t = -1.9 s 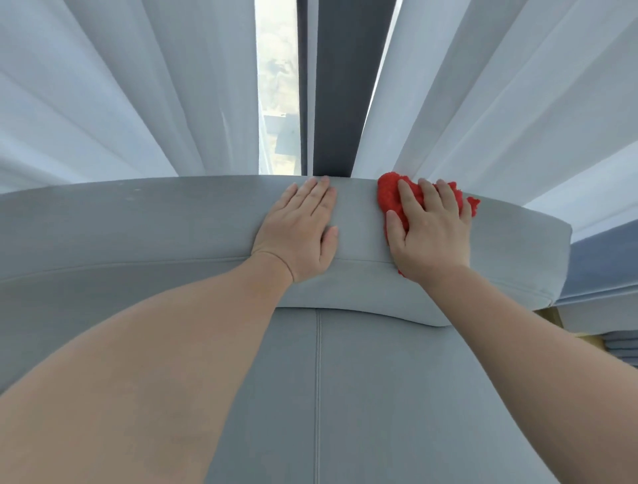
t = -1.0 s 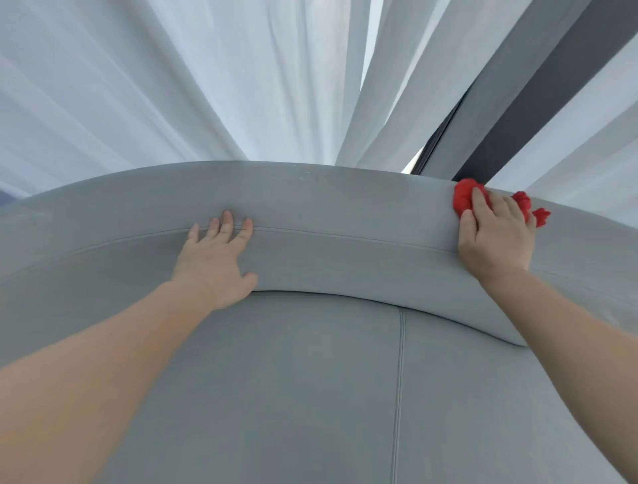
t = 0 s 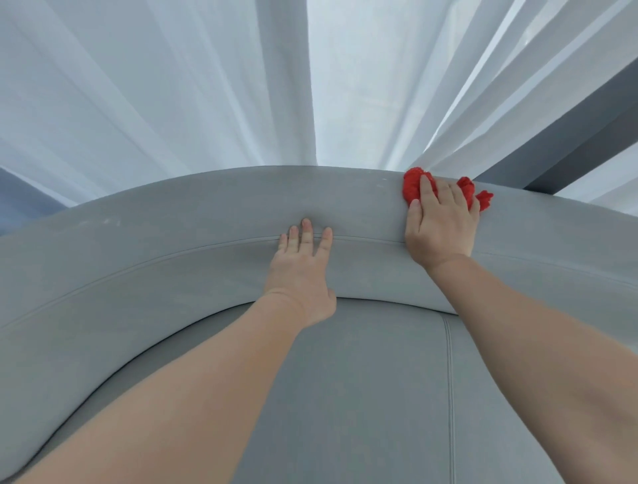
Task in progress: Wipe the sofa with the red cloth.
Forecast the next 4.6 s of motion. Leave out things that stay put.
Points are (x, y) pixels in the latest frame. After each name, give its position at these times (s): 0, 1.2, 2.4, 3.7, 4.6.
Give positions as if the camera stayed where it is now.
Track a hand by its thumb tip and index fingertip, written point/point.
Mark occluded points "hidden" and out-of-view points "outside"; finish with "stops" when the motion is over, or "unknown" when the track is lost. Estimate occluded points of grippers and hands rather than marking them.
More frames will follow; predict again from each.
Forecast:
red cloth: (441, 191) (442, 190) (327, 177) (144, 197) (127, 202)
left hand: (329, 281)/(328, 222) (175, 302)/(154, 246) (184, 303)/(158, 247) (80, 353)/(49, 290) outside
right hand: (418, 199)/(427, 177) (416, 199)/(430, 175) (300, 191)/(315, 165) (114, 222)/(129, 189) (100, 225)/(121, 190)

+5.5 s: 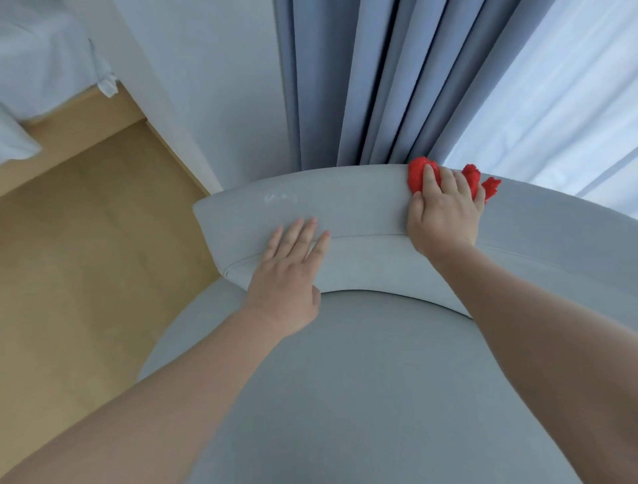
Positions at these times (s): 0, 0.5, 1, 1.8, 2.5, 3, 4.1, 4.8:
red cloth: (448, 180) (444, 181) (350, 180) (226, 208) (107, 336) (169, 266) (245, 277) (250, 375)
left hand: (302, 288)/(317, 230) (232, 295)/(230, 235) (231, 296)/(229, 237) (129, 336)/(152, 295) (139, 367)/(74, 273) (174, 276)/(165, 270) (247, 282)/(248, 278) (257, 385)/(246, 367)
right hand: (421, 193)/(430, 166) (416, 191)/(427, 167) (323, 196)/(334, 169) (201, 233)/(212, 208) (106, 297)/(82, 319) (263, 326)/(247, 324) (294, 336)/(280, 331) (256, 369)/(253, 358)

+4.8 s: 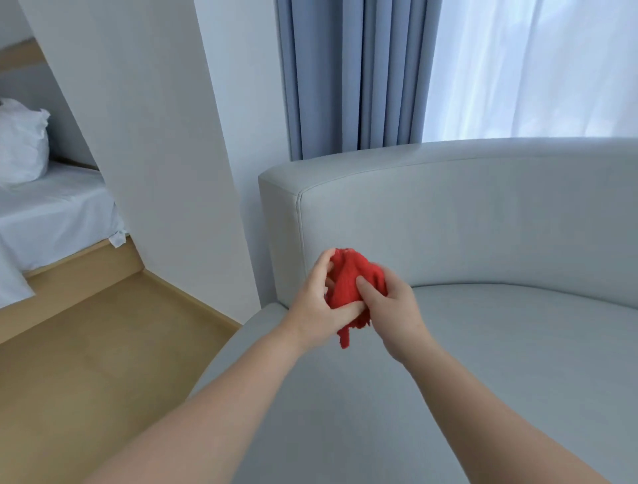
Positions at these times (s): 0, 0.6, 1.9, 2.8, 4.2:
red cloth: (352, 286) (351, 273) (334, 290) (346, 189) (362, 250)
left hand: (361, 301)/(350, 253) (338, 268)/(329, 259) (331, 348)/(331, 324) (330, 349)/(332, 322) (335, 348)/(328, 326)
right hand: (355, 279)/(349, 266) (367, 266)/(386, 231) (342, 299)/(325, 296) (368, 202)/(344, 179) (378, 243)/(368, 249)

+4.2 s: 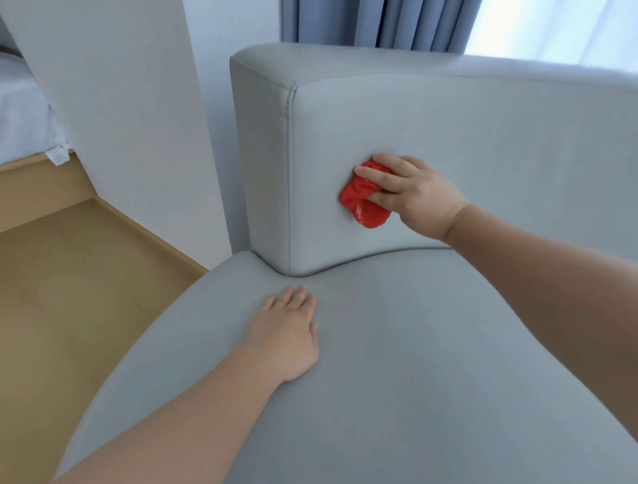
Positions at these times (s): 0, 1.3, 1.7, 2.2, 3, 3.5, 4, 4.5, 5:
red cloth: (369, 194) (372, 226) (373, 235) (420, 162) (433, 189) (429, 226) (490, 130) (516, 102) (487, 154)
left hand: (319, 315)/(311, 286) (413, 316)/(385, 282) (418, 320)/(387, 283) (407, 316)/(385, 282) (406, 315)/(385, 281) (406, 316)/(385, 282) (412, 317)/(385, 283) (443, 307)/(424, 276) (523, 316)/(489, 281)
right hand: (393, 185)/(375, 193) (389, 242)/(366, 239) (394, 252)/(383, 254) (443, 164)/(417, 160) (446, 213)/(423, 209) (447, 242)/(441, 244) (518, 149)/(490, 140) (527, 130)/(499, 109) (494, 185)/(471, 175)

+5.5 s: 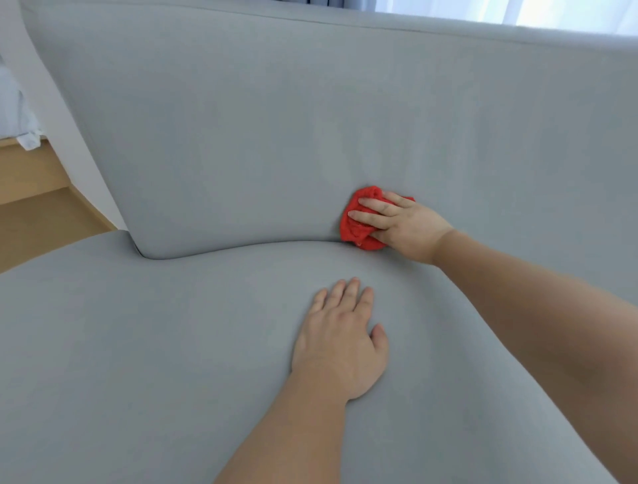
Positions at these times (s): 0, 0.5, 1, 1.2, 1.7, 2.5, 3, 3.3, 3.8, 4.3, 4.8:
red cloth: (370, 218) (433, 116) (454, 100) (437, 170) (433, 221) (554, 81) (559, 78) (548, 102) (481, 244) (560, 168) outside
left hand: (380, 320)/(371, 279) (380, 317)/(370, 276) (379, 317)/(371, 276) (379, 316)/(371, 275) (380, 317)/(372, 276) (380, 316)/(372, 276) (412, 322)/(403, 281) (508, 353)/(487, 308) (511, 359)/(487, 308) (504, 355)/(488, 306) (499, 352)/(489, 305)
right hand: (384, 234)/(382, 238) (455, 138)/(439, 133) (462, 136)/(439, 124) (451, 200)/(429, 193) (457, 246)/(447, 245) (577, 126)/(537, 82) (573, 113)/(536, 78) (562, 134)/(526, 120) (516, 279)/(507, 273) (587, 198)/(564, 199) outside/(622, 107)

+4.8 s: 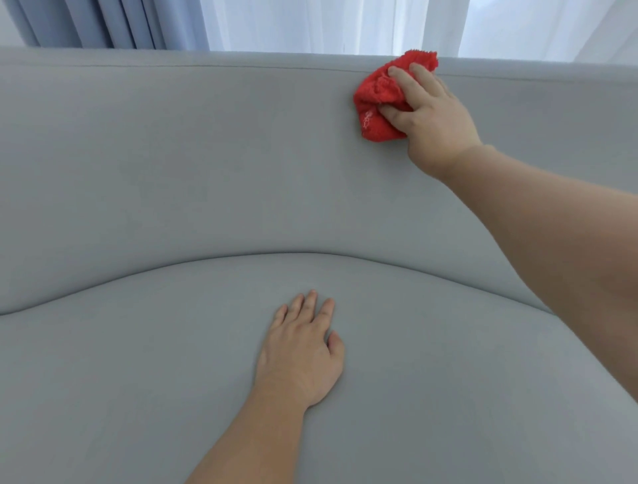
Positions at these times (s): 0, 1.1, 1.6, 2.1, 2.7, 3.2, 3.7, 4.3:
red cloth: (392, 97) (409, 202) (470, 103) (482, 99) (481, 142) (473, 251) (556, 147) (584, 141)
left hand: (333, 325)/(329, 287) (332, 328)/(330, 289) (335, 326)/(330, 292) (465, 369)/(451, 326) (458, 362)/(453, 319) stops
right hand: (402, 125)/(386, 112) (427, 222)/(428, 226) (488, 134)/(464, 123) (501, 123)/(472, 106) (497, 178)/(476, 168) (506, 282)/(498, 277) (580, 178)/(566, 174) (604, 184)/(574, 167)

